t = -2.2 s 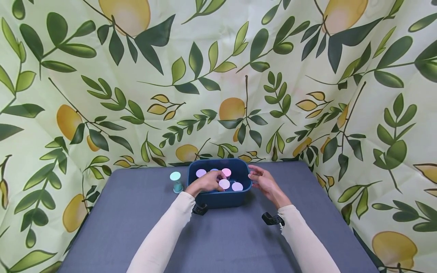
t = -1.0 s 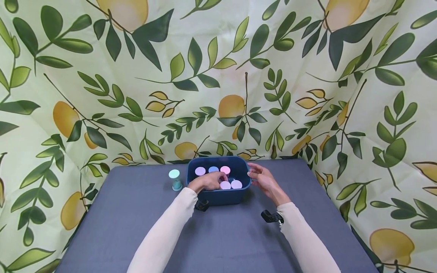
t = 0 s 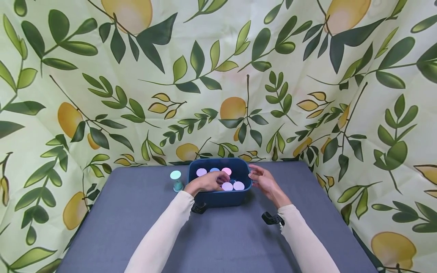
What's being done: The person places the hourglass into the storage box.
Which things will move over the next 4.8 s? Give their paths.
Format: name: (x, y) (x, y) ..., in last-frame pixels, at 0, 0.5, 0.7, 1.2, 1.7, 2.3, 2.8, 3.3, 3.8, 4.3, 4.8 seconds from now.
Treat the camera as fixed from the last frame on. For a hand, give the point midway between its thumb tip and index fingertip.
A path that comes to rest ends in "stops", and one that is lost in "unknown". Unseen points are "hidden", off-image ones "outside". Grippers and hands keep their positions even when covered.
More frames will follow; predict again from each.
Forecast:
left hand: (229, 187) (225, 181) (224, 181) (214, 180) (191, 173) (173, 173) (173, 175) (177, 177) (178, 177) (176, 179) (174, 175)

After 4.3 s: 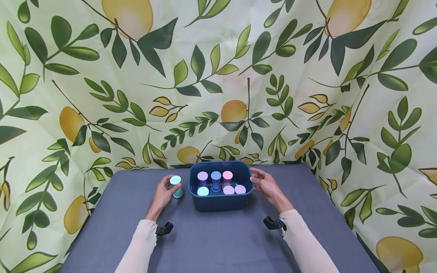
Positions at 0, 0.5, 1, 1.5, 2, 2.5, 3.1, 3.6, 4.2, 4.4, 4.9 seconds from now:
green hourglass: (176, 187) (173, 183) (172, 180) (172, 178) (180, 172) (197, 172) (209, 176) (212, 177) (215, 183) (215, 185) (216, 187)
left hand: (177, 182) (175, 178) (173, 173) (173, 171) (182, 165) (201, 166) (214, 170) (217, 173) (218, 181) (218, 184) (219, 188)

